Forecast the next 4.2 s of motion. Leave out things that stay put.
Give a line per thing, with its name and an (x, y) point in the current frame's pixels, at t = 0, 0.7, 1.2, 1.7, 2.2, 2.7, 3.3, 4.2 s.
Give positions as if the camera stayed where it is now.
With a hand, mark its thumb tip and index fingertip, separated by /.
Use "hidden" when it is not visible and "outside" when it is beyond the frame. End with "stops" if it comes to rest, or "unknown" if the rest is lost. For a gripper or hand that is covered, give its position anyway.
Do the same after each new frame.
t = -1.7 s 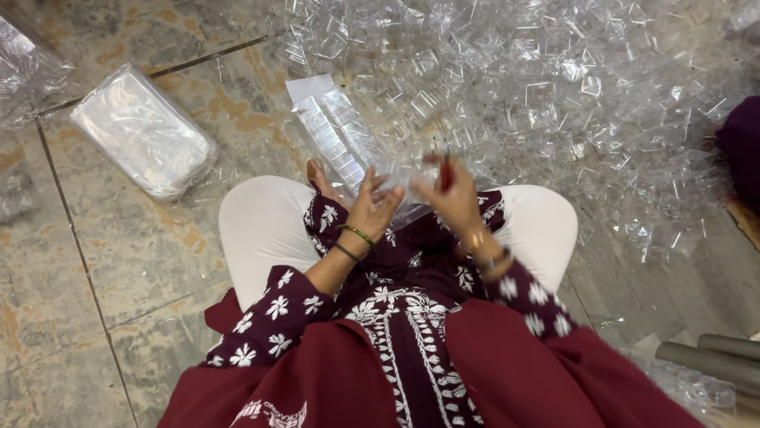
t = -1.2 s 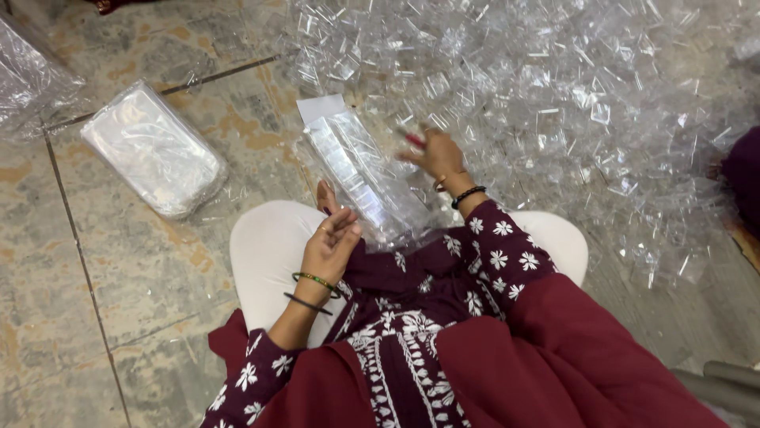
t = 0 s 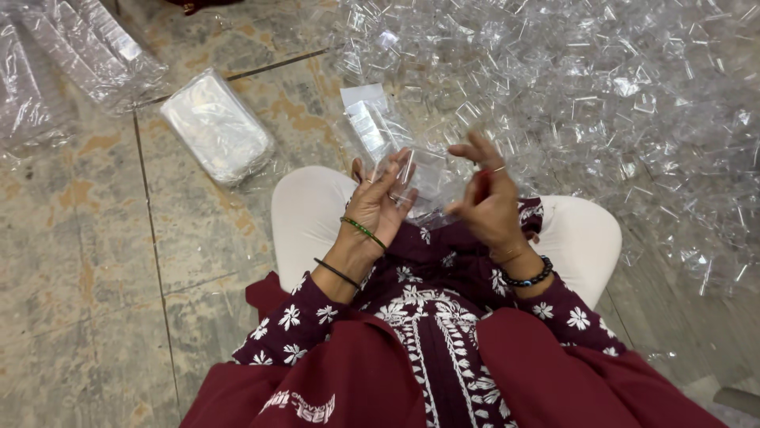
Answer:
red utility knife: (480, 185) (473, 211) (453, 220) (463, 191) (427, 214) (443, 201) (437, 219) (476, 122)
clear plastic cup: (420, 175) (426, 203) (410, 210) (407, 208) (381, 207) (409, 253) (391, 207) hidden
left hand: (392, 169)/(398, 153) (406, 184)/(420, 163) (396, 196)/(390, 164) (374, 183)/(389, 175) (351, 184)/(376, 176) (401, 212)/(417, 225) (378, 176)/(393, 201) (357, 185)/(364, 185)
right hand: (442, 202)/(464, 143) (434, 215)/(444, 169) (421, 223)/(435, 186) (449, 191)/(435, 187) (426, 218)/(422, 193) (442, 211)/(431, 190) (412, 230)/(393, 218) (449, 124)/(485, 93)

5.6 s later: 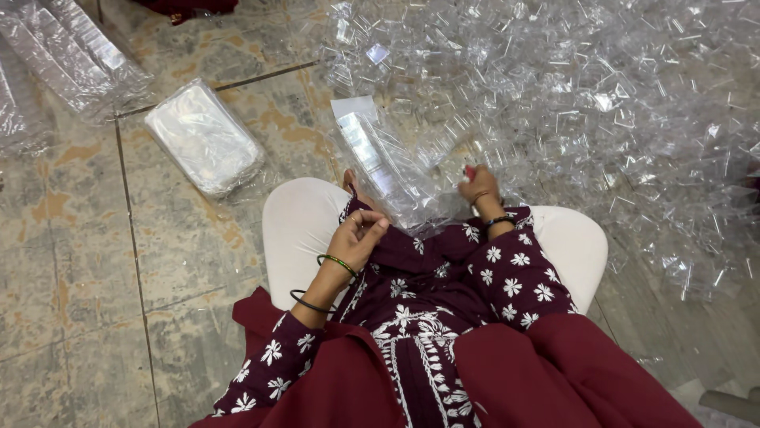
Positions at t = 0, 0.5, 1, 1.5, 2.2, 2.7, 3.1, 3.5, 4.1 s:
red utility knife: (470, 174) (474, 199) (468, 206) (444, 212) (418, 198) (433, 181) (420, 213) (463, 203) (447, 234)
clear plastic cup: hidden (428, 177) (403, 203) (378, 200) (368, 214) (412, 252) (390, 211) (406, 212) (414, 204)
left hand: (382, 223)/(383, 221) (395, 188)/(418, 194) (406, 218)/(392, 177) (325, 191)/(356, 169) (319, 210)/(338, 195) (372, 203)/(404, 210) (355, 184)/(364, 186) (369, 190)/(370, 194) (391, 185)/(388, 188)
right hand: (459, 181)/(472, 170) (443, 197)/(452, 187) (432, 218)/(438, 188) (423, 211)/(416, 199) (414, 209)/(408, 183) (435, 191)/(426, 168) (421, 228)/(416, 202) (433, 209)/(439, 169) (421, 223)/(420, 182)

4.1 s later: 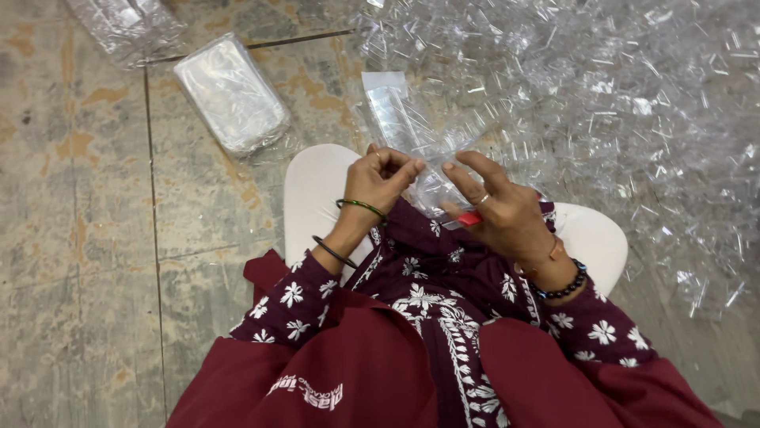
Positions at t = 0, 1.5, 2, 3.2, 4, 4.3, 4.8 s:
red utility knife: (468, 219) (476, 237) (484, 217) (496, 155) (525, 91) (522, 178) (485, 197)
clear plastic cup: (437, 185) (430, 219) (456, 187) hidden hidden hidden hidden
clear plastic cup: hidden hidden hidden hidden hidden (533, 134) (450, 158)
left hand: (416, 164)/(411, 167) (396, 186)/(405, 212) (419, 181)/(429, 170) (400, 162)/(402, 157) (396, 138)/(396, 141) (420, 146)/(425, 140) (444, 148)/(448, 132)
right hand: (442, 206)/(449, 163) (433, 246)/(451, 189) (468, 201)/(473, 168) (448, 150)/(475, 129) (511, 57)/(511, 59) (519, 149)/(516, 150) (486, 172)/(465, 151)

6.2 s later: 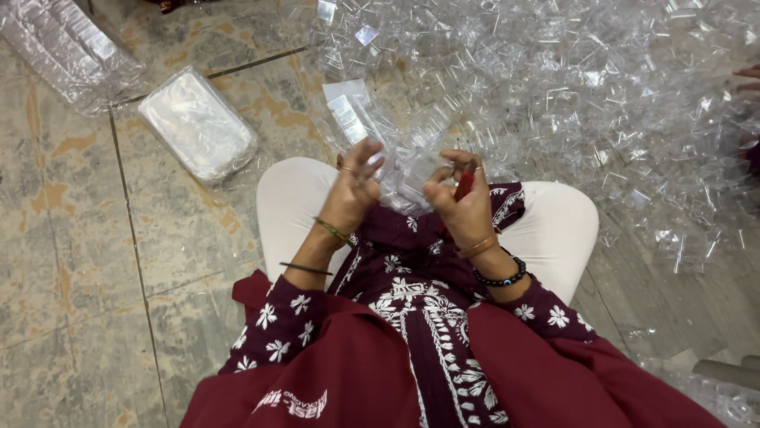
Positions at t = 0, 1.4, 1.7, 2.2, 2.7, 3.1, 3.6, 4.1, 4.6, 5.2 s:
red utility knife: (462, 193) (446, 212) (438, 172) (438, 199) (467, 144) (446, 135) (495, 150) (483, 132) (504, 126) (452, 188)
clear plastic cup: (416, 175) (394, 221) (414, 248) (409, 190) (437, 133) (430, 132) hidden hidden hidden hidden
clear plastic cup: hidden hidden hidden hidden hidden hidden hidden hidden (483, 140) (406, 179)
left hand: (388, 181)/(374, 138) (388, 191)/(392, 213) (410, 219)/(414, 236) (367, 183)/(384, 194) (384, 199)/(382, 217) (377, 202)/(376, 217) (380, 205)/(382, 213) (391, 217)/(393, 220) (393, 194)/(394, 200) (405, 153)/(400, 129)
right hand: (427, 184)/(439, 157) (440, 224)/(425, 202) (432, 186)/(424, 160) (415, 202)/(416, 167) (431, 151)/(452, 119) (429, 142)/(456, 105) (469, 150)/(494, 124) (467, 138)/(488, 126) (491, 118)/(500, 120) (419, 194)/(418, 176)

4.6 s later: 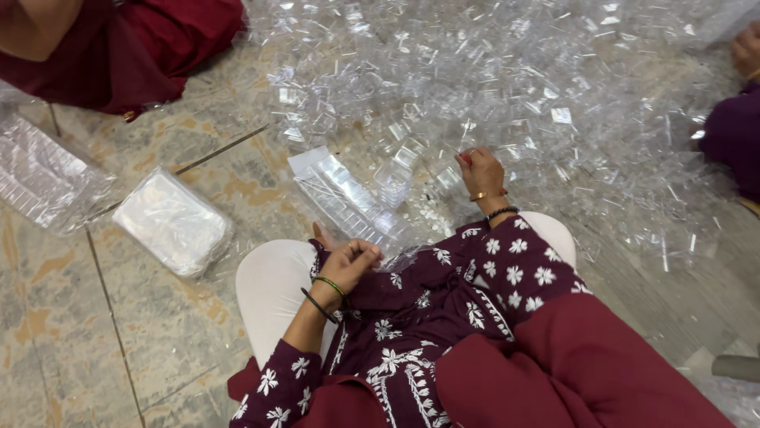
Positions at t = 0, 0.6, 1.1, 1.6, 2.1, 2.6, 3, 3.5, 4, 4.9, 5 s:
red utility knife: (468, 159) (427, 235) (418, 261) (399, 258) (393, 268) (393, 269) (414, 238) (413, 260) (406, 263) (409, 267) (410, 267)
clear plastic cup: (451, 176) (382, 236) (379, 241) (372, 253) (337, 256) (346, 258) (349, 277) (354, 268) (373, 269) (376, 277) (379, 278)
left hand: (375, 248)/(378, 253) (374, 213)/(367, 187) (401, 270)/(375, 211) (400, 271)/(362, 229) (337, 277)/(323, 223) (349, 278)/(334, 228) (337, 260)/(342, 232) (310, 261)/(341, 230) (379, 284)/(340, 232) (407, 298)/(359, 246) (410, 300)/(363, 249)
right hand: (454, 155)/(463, 154) (397, 249)/(392, 230) (393, 250)/(385, 245) (380, 251)/(372, 245) (365, 265)/(363, 273) (370, 270)/(375, 281) (385, 242)/(390, 240) (381, 266)/(373, 241) (372, 271)/(368, 264) (382, 269)/(381, 259) (383, 268)/(383, 261)

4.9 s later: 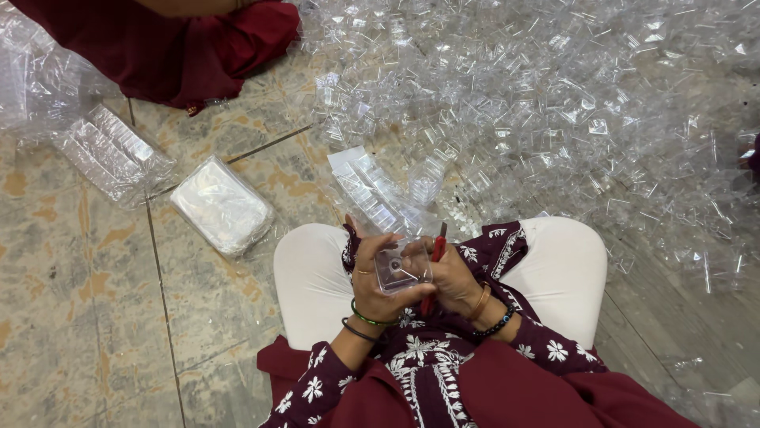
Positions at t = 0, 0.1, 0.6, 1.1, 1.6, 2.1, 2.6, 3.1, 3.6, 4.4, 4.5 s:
red utility knife: (435, 262) (436, 262) (431, 262) (435, 271) (435, 271) (431, 277) (430, 275) (439, 265) (440, 251) stops
clear plastic cup: (403, 267) (405, 269) (400, 261) (379, 262) (385, 266) (398, 280) (396, 275) (397, 241) (384, 242) (393, 241) (394, 240)
left hand: (431, 289)/(388, 235) (434, 292)/(392, 238) (420, 278)/(382, 226) (384, 262)/(357, 217) (397, 284)/(360, 228) (418, 306)/(379, 249) (419, 299)/(383, 242) (406, 276)/(359, 213) (405, 244)/(356, 206) (406, 239)/(386, 217) (406, 241)/(388, 219)
right hand: (408, 261)/(408, 252) (409, 260)/(409, 254) (410, 248)/(410, 245) (411, 261)/(401, 251) (408, 260)/(395, 249) (404, 266)/(395, 250) (409, 257)/(401, 262) (414, 247)/(411, 250) (410, 250)/(407, 255) (418, 245)/(414, 255) (416, 248)/(413, 255)

